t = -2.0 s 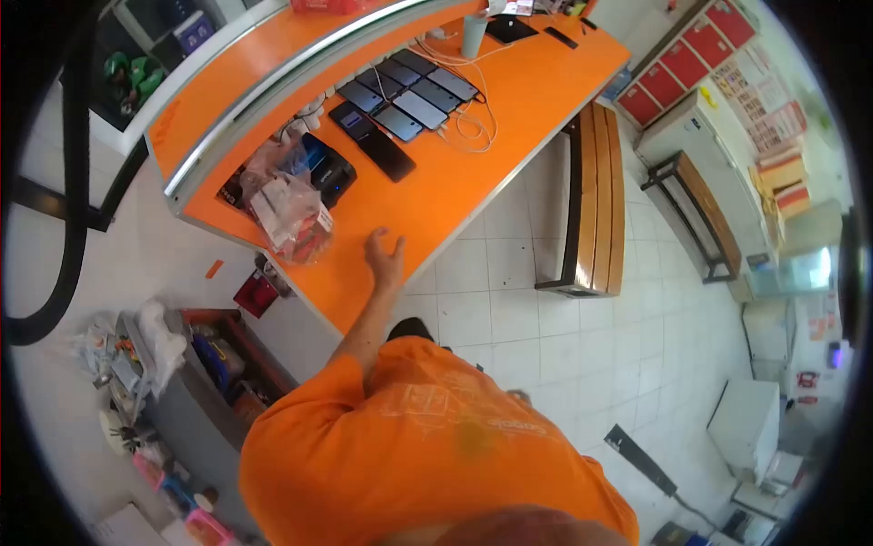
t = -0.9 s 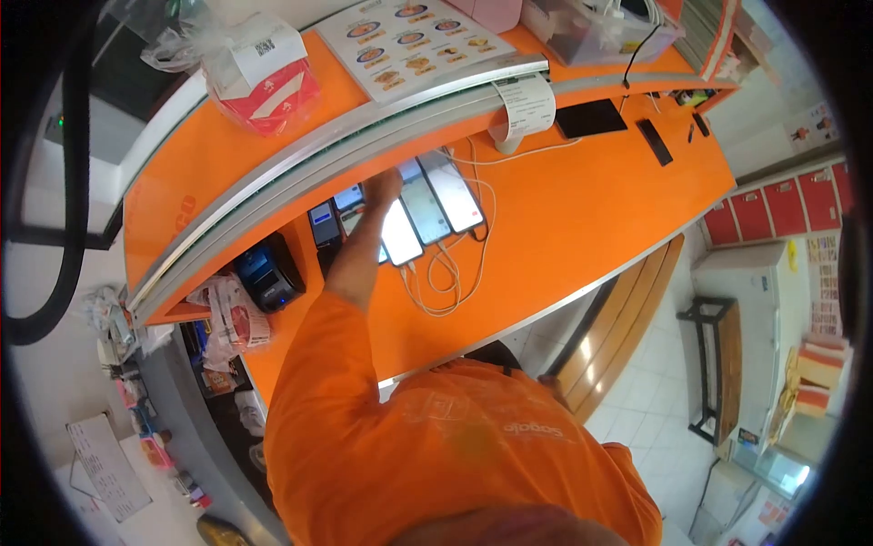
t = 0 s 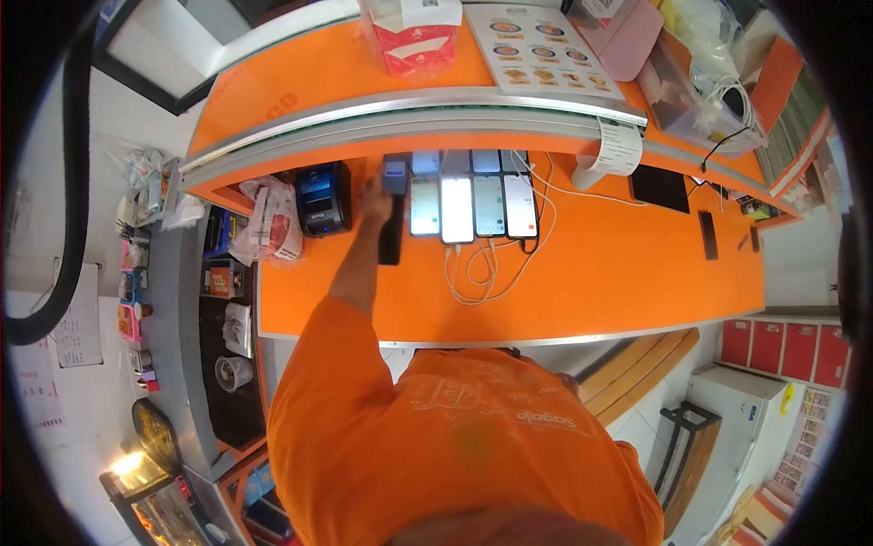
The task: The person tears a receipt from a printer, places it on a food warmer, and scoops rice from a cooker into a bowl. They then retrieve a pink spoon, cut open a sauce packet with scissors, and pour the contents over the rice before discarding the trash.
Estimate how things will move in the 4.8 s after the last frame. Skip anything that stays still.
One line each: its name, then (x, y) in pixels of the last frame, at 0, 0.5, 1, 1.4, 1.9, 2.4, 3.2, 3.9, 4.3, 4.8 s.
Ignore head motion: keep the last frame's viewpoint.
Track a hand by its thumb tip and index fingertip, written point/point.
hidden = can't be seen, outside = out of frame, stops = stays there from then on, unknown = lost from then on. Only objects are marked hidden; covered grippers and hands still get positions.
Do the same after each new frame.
left hand: (383, 188)/(378, 167) (392, 187)/(379, 160) (400, 245)/(395, 217) unknown
right hand: (553, 379)/(553, 375) (545, 419)/(546, 418) (521, 373)/(522, 371) (517, 315)/(525, 311) (487, 303)/(492, 287) (552, 288)/(563, 276) (555, 287)/(564, 275) (554, 287)/(568, 273) (554, 288)/(565, 275) (473, 245)/(475, 238)

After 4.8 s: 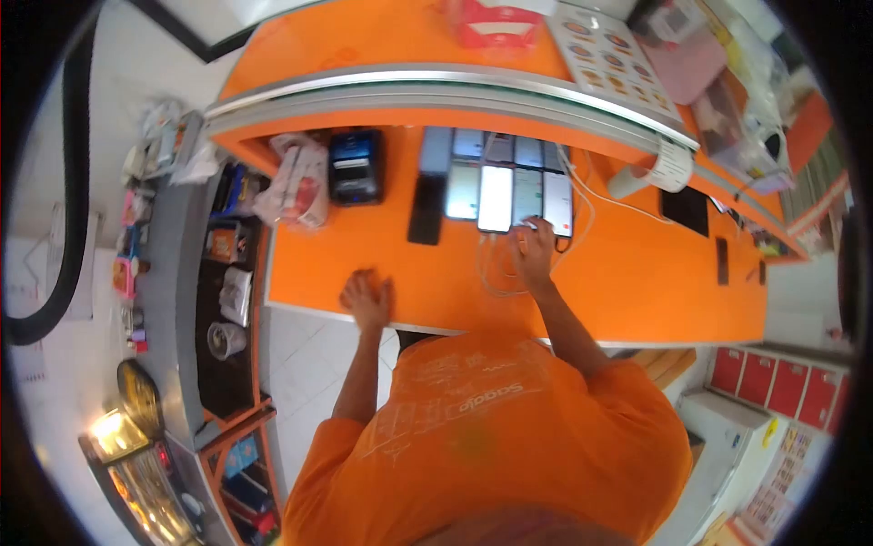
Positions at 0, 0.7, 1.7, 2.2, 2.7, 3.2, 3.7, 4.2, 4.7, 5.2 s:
long white paper receipt: hidden (355, 154) (360, 153) (357, 150) (355, 147) (352, 148) (344, 150) (381, 199) (406, 183) (402, 100)
left hand: (388, 283)/(367, 272) (375, 217)/(352, 179) unknown
right hand: (515, 236)/(518, 229) (353, 148)/(345, 139) (347, 151)/(347, 144) (338, 143)/(336, 128) (332, 129)/(334, 114) (329, 118)/(331, 102) (332, 141)/(332, 131) (398, 219)/(402, 213) (375, 178)/(376, 162) (389, 88)/(382, 75)

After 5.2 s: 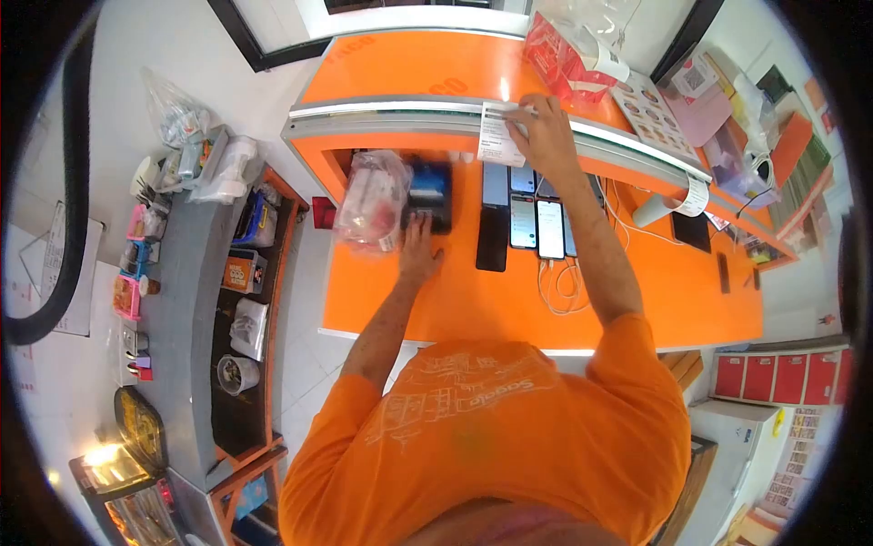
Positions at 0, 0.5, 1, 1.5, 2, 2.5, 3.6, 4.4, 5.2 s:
short white paper receipt: hidden hidden (426, 189) (420, 187) (423, 183) (419, 199) (431, 207) (426, 239) (439, 264)
left hand: (442, 249)/(427, 213) (442, 250)/(426, 214) (445, 253)/(428, 214) (443, 255)/(428, 215) (442, 255)/(427, 215) (441, 257)/(428, 218) (442, 258)/(427, 219) (419, 244)/(426, 238) (434, 265)/(436, 262)
right hand: (516, 124)/(511, 111) (508, 145)/(511, 124) (451, 215)/(446, 198) (431, 186)/(430, 176) (429, 183)/(426, 174) (431, 210)/(428, 199) (452, 211)/(451, 208) (431, 225)/(428, 218) (430, 183)/(430, 171)

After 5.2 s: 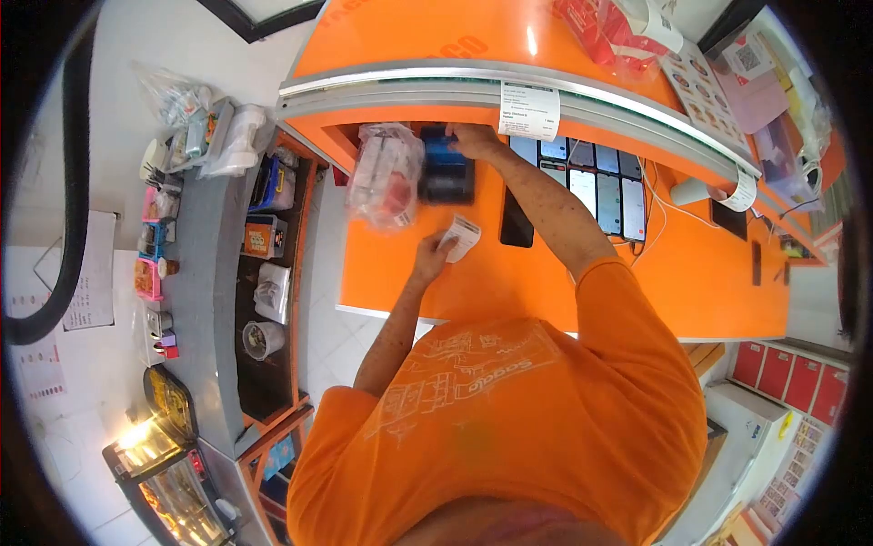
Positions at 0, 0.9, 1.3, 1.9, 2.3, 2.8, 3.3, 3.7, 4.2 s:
short white paper receipt: (461, 238) (467, 219) (466, 218) (442, 292) (422, 377) (415, 411) (361, 483) (275, 509) outside
left hand: (454, 240)/(458, 236) (454, 217)/(452, 215) (457, 217)/(460, 211) (437, 306)/(438, 300) (425, 391)/(423, 387) (420, 422)/(416, 419) (355, 496)/(348, 490) (287, 525)/(264, 523) outside
right hand: (450, 150)/(450, 136) (450, 135)/(453, 124) (453, 136)/(455, 124) (442, 139)/(439, 124) (436, 141)/(435, 129) (446, 158)/(439, 130) (424, 269)/(431, 255) (275, 495)/(282, 493) outside

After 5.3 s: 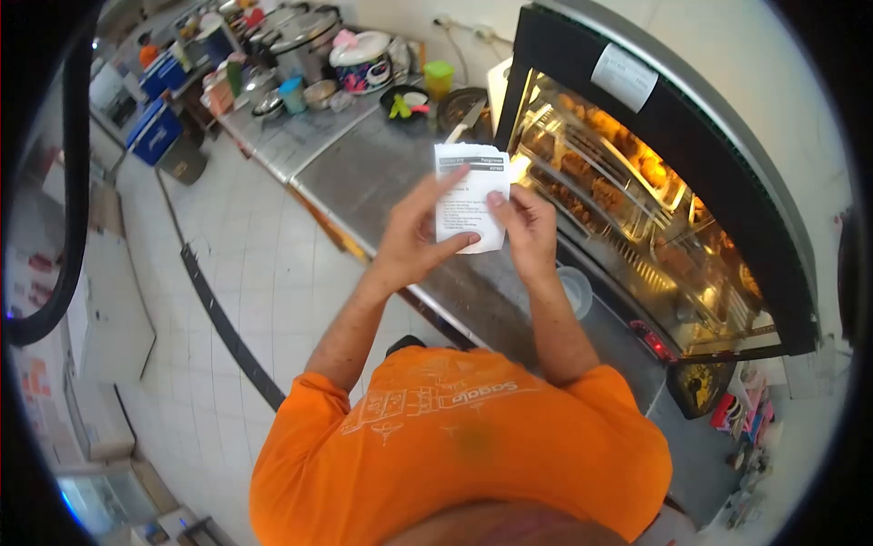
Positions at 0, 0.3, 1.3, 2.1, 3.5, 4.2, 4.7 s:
short white paper receipt: (471, 198) (521, 101) (573, 55) (572, 54) hidden hidden hidden
left hand: (476, 232)/(471, 163) (506, 126)/(509, 71) (550, 47)/(554, 23) (299, 242)/(298, 227) (187, 206)/(189, 209) (231, 107)/(235, 110) (256, 103)/(259, 105)
right hand: (495, 191)/(485, 189) (531, 102)/(528, 102) (538, 269)/(533, 268) (403, 216)/(411, 209) (250, 109)/(255, 110) (257, 78)/(254, 83) (264, 105)/(260, 113)

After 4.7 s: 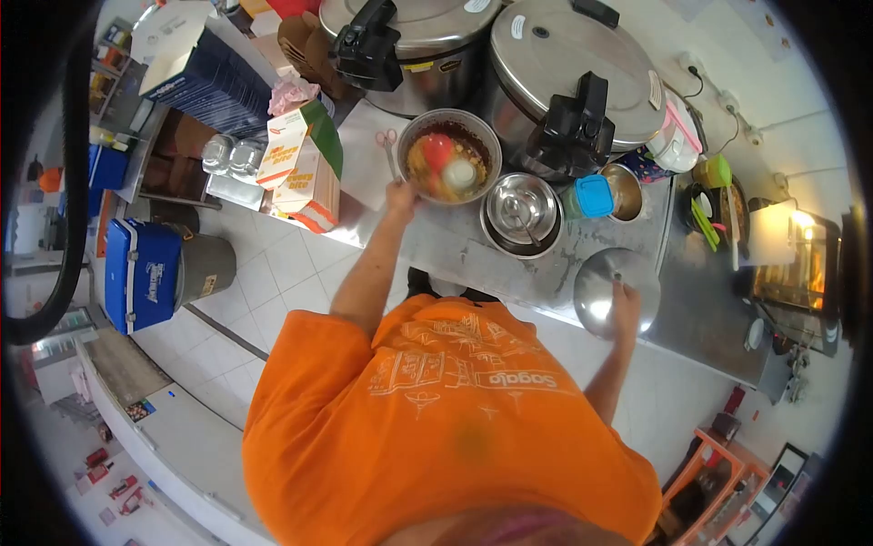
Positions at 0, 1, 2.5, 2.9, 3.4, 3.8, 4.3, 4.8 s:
round metal pot lid: (617, 293) (594, 275) stops
metal pot of yellow rice: (449, 157) (336, 178) (484, 227) (510, 236) (521, 239) (489, 239) (441, 234) (416, 229)
small white bowl: (460, 173) (460, 173) (489, 244) (518, 255) (547, 250) (487, 236) (449, 239) (539, 257)
left hand: (419, 180)/(419, 177) (289, 298)/(285, 273) (434, 265)/(426, 240) (463, 282)/(453, 259) (480, 283)/(473, 263) (452, 287)/(436, 264) (405, 279)/(397, 261) (384, 275)/(381, 264)
right hand: (613, 280)/(609, 297) (669, 248)/(685, 238) (493, 276)/(517, 232) (527, 283)/(533, 240) (565, 238)/(590, 200) (486, 252)/(496, 226) (465, 258)/(453, 223) (579, 236)/(521, 221)

